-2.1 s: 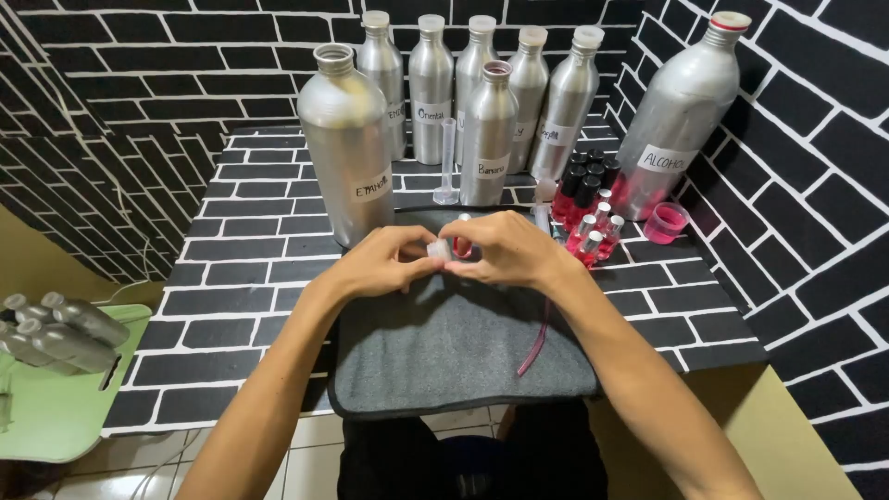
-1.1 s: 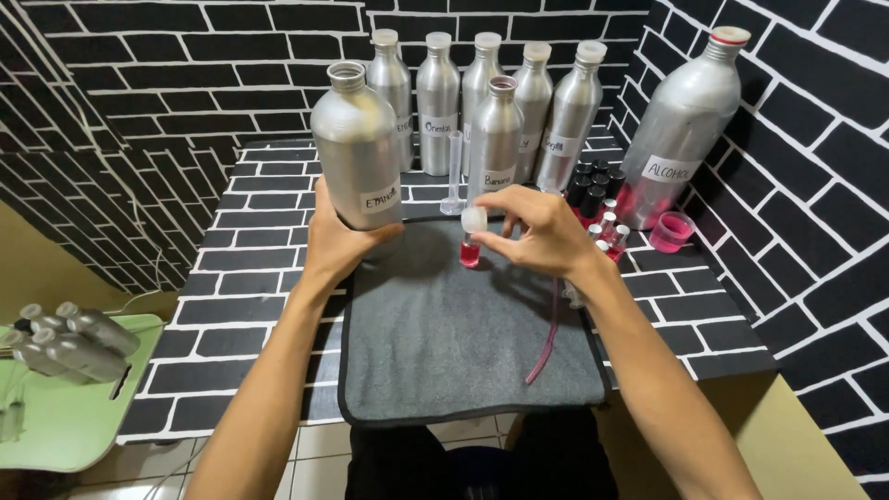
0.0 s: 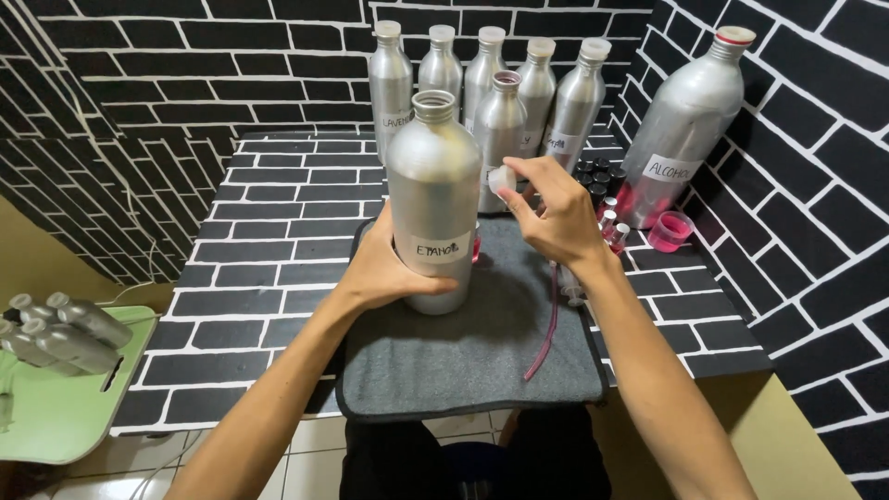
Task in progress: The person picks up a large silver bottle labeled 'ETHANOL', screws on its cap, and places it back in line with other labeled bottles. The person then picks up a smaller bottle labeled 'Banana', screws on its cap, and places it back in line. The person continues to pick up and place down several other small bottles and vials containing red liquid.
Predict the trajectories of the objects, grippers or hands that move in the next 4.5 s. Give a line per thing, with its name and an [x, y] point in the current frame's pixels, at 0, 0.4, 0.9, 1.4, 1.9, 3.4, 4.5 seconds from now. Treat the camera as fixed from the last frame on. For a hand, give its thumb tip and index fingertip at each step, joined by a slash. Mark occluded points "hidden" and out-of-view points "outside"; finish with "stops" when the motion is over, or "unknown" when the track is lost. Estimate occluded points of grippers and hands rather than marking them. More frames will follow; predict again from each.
large silver bottle labeled ETHANOL: [433, 208] [441, 219] [441, 218] [440, 219] [438, 222] stops
translucent white plastic cap: [501, 181] [513, 149] [479, 98] [453, 104] [441, 105] [441, 113] [441, 116]
left hand: [455, 290]/[425, 203] [457, 304]/[429, 204] [451, 298]/[423, 195] [455, 304]/[426, 206] [459, 303]/[425, 212] [456, 303]/[427, 212] [460, 312]/[431, 210]
right hand: [502, 188]/[503, 163] [522, 158]/[520, 121] [502, 115]/[486, 85] [458, 117]/[454, 75] [446, 106]/[426, 71] [448, 111]/[432, 80] [449, 109]/[437, 85]

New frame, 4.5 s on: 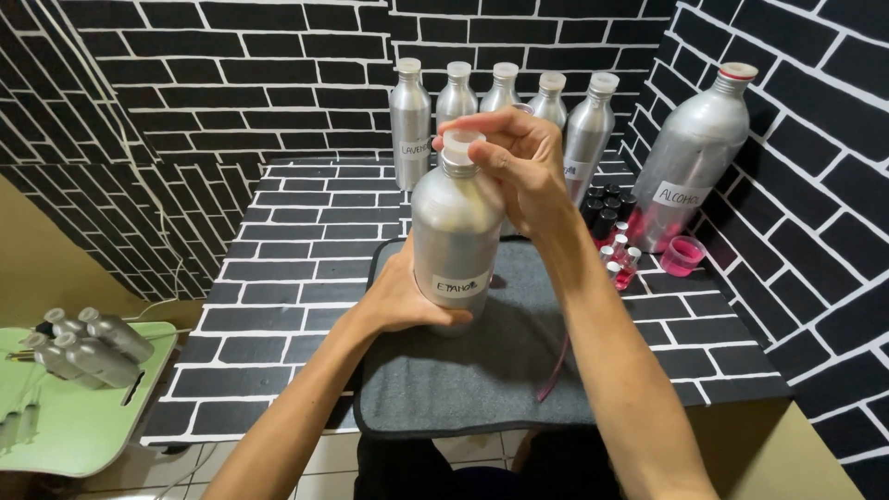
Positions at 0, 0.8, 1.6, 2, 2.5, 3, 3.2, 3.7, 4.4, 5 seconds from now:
right hand: [468, 138]/[457, 117] [468, 137]/[446, 119] [464, 146]/[448, 115] [463, 148]/[449, 117] [459, 151]/[449, 119] [453, 151]/[455, 117] [447, 159]/[455, 117] [468, 137]/[444, 119] [478, 137]/[448, 113] [462, 161]/[458, 101]

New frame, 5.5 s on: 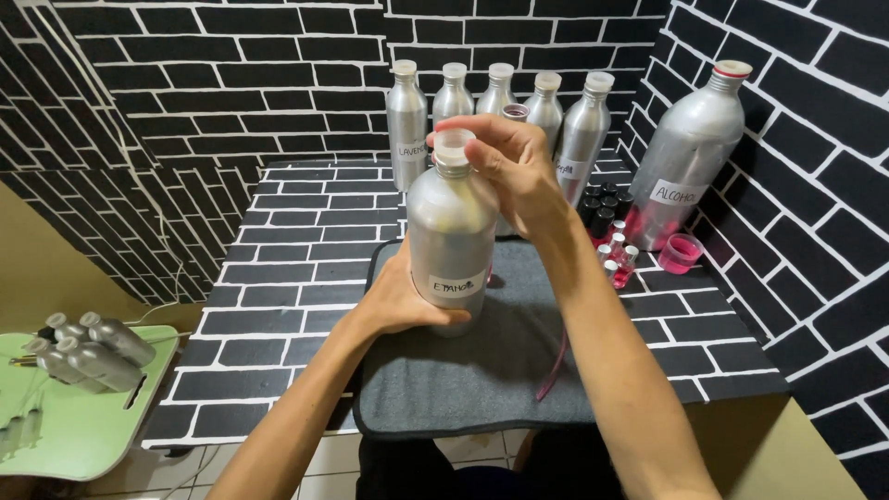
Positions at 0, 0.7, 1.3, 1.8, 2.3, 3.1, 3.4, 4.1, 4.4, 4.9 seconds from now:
large silver bottle labeled ETHANOL: [450, 247] [450, 248] [450, 249] [450, 248] [450, 249] [449, 248] [450, 244] [425, 215] [432, 212] [409, 216]
translucent white plastic cap: [451, 144] [453, 147] [451, 148] [453, 147] [452, 150] [451, 149] [453, 141] [405, 101] [415, 87] [401, 100]
left hand: [472, 326]/[445, 232] [463, 318]/[442, 225] [468, 324]/[443, 235] [469, 325]/[442, 236] [474, 326]/[446, 233] [477, 327]/[446, 233] [471, 313]/[438, 234] [397, 229]/[423, 199] [407, 235]/[417, 201] [415, 281]/[405, 210]
right hand: [463, 140]/[438, 124] [479, 148]/[437, 98] [461, 140]/[432, 129] [437, 165]/[446, 132] [430, 167]/[449, 133] [445, 144]/[426, 136] [440, 133]/[426, 122] [451, 216]/[456, 157] [467, 201]/[459, 160] [442, 245]/[447, 162]

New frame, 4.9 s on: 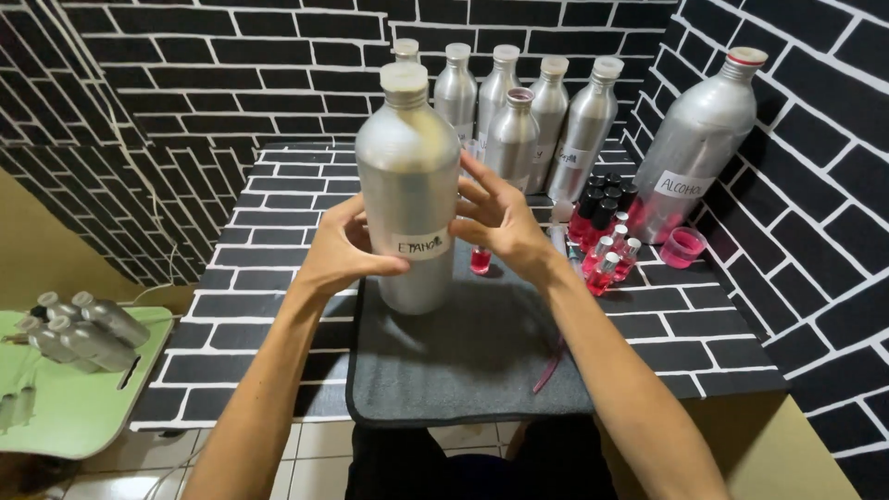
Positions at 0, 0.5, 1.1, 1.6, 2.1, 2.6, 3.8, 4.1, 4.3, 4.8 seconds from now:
large silver bottle labeled ETHANOL: [410, 201] [414, 196] [418, 198] [419, 120] [382, 120] [357, 117] stops
translucent white plastic cap: [404, 79] [418, 102] [423, 101] [462, 39] [388, 44] [349, 41] [341, 26] [345, 24] stops
left hand: [415, 268]/[406, 196] [420, 249]/[398, 173] [403, 298]/[371, 230] [362, 244]/[370, 230] [375, 253]/[359, 224] [376, 254]/[359, 227] [379, 253]/[358, 225] [386, 250]/[359, 227] [382, 252]/[359, 225] [396, 255]/[411, 237]
right hand: [443, 233]/[451, 146] [404, 247]/[451, 144] [401, 230]/[462, 137] [392, 152]/[476, 83] [355, 150]/[419, 76] [334, 143]/[391, 73] [338, 130]/[386, 63] [341, 131]/[388, 64] [343, 130]/[392, 63] [515, 125]/[542, 87]

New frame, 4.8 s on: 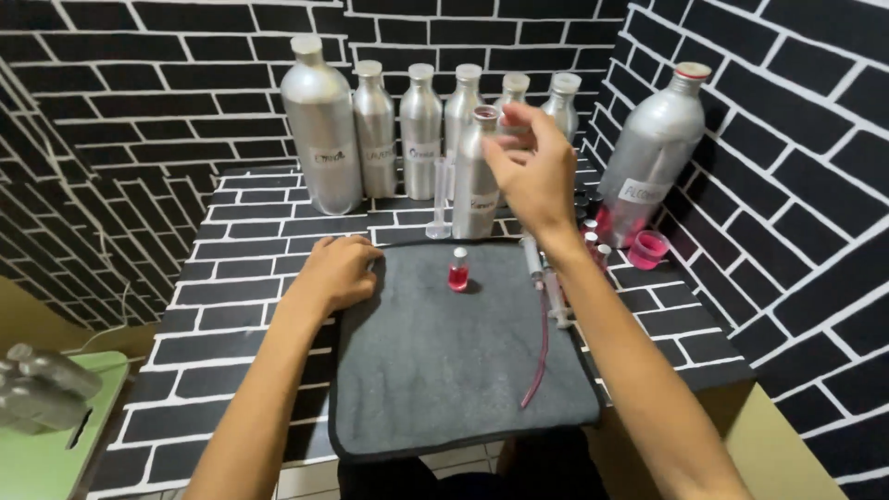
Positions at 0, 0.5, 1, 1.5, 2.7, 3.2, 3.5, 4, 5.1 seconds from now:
small silver-capped vial of red liquid: [458, 272] [458, 272] [460, 276] [527, 249] [521, 265] stops
small silver bottle labeled Banana: [476, 175] [476, 175] [476, 175] [476, 175] [476, 175] [477, 176] [478, 174] [493, 154] [442, 221]
left hand: [370, 277]/[384, 257] [413, 277]/[415, 260] [422, 272]/[413, 248] [422, 271]/[412, 248] [416, 265]/[412, 246] [417, 266]/[407, 244] [417, 265]/[408, 243] [417, 267]/[406, 243] [391, 257]/[391, 237]
right hand: [481, 141]/[504, 104] [469, 189]/[521, 139] [457, 271]/[460, 263] [524, 247]/[526, 239] [503, 186]/[519, 150] [456, 188]/[487, 131] [463, 185]/[491, 130] [477, 169]/[513, 107] [468, 230]/[468, 159]

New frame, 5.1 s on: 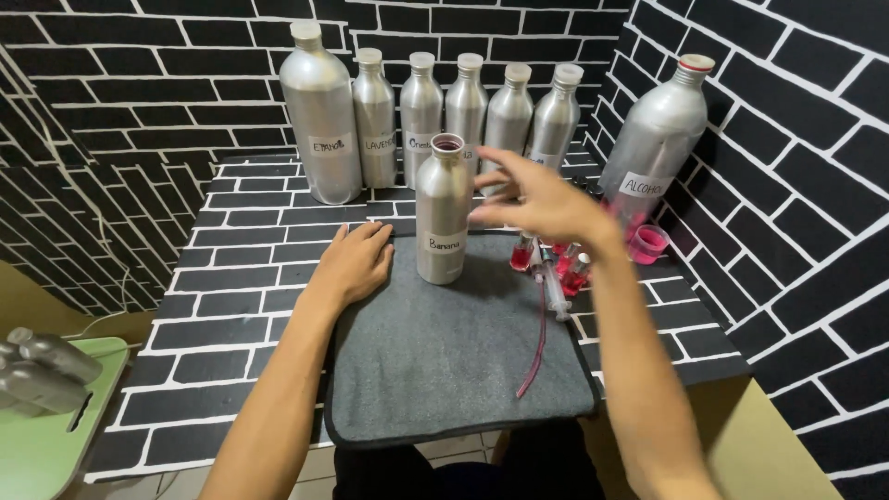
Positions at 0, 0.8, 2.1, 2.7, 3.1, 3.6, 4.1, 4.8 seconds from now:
left hand: [392, 247]/[392, 227] [394, 246]/[393, 230] [449, 266]/[438, 207] [452, 268]/[437, 209] [447, 278]/[435, 215] [447, 280]/[435, 224] stops
right hand: [469, 220]/[470, 149] [534, 203]/[518, 204] [449, 142]/[455, 104] [455, 130]/[449, 112] [457, 131]/[448, 113] [446, 138]/[449, 116] [467, 129]/[447, 105] [425, 157]/[458, 113]

